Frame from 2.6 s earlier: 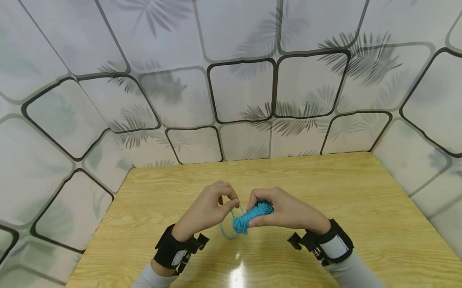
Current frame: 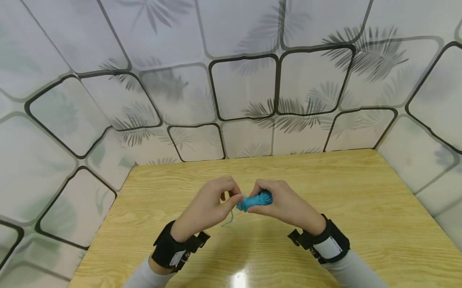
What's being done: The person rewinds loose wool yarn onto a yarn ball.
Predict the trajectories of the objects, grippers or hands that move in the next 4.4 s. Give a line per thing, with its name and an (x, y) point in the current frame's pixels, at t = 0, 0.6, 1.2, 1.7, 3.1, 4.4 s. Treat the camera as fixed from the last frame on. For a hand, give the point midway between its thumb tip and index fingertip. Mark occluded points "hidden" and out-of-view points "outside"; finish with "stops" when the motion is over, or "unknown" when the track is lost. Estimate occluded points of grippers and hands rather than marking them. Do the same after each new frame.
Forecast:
blue yarn ball: (254, 201) (259, 183) (250, 200) (253, 204) (254, 191) (256, 190)
left hand: (242, 201) (249, 210) (244, 199) (240, 195) (247, 208) (243, 204)
right hand: (249, 205) (255, 184) (250, 199) (248, 205) (256, 187) (252, 192)

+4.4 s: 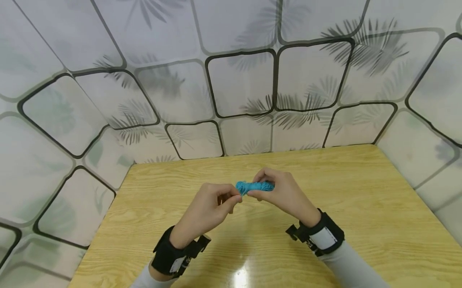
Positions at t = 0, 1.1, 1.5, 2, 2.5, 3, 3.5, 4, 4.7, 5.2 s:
blue yarn ball: (255, 187) (247, 206) (250, 210) (254, 193) (254, 184) (250, 188) (250, 207) (249, 207) (242, 217) (246, 200)
left hand: (241, 201) (246, 204) (241, 201) (243, 206) (242, 202) (231, 192) (234, 196) (242, 194) (244, 214) (247, 218)
right hand: (251, 189) (249, 205) (246, 212) (246, 198) (250, 186) (248, 191) (251, 210) (248, 209) (243, 218) (247, 202)

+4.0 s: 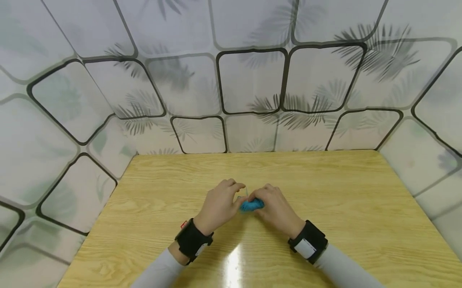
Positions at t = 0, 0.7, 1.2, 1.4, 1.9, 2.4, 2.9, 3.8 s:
blue yarn ball: (251, 205) (245, 213) (250, 197) (251, 193) (249, 197) (252, 202) (256, 191) (252, 190)
left hand: (245, 191) (247, 211) (250, 215) (254, 215) (249, 205) (242, 193) (245, 189) (243, 187)
right hand: (250, 207) (246, 215) (251, 199) (253, 194) (250, 198) (249, 205) (250, 191) (249, 191)

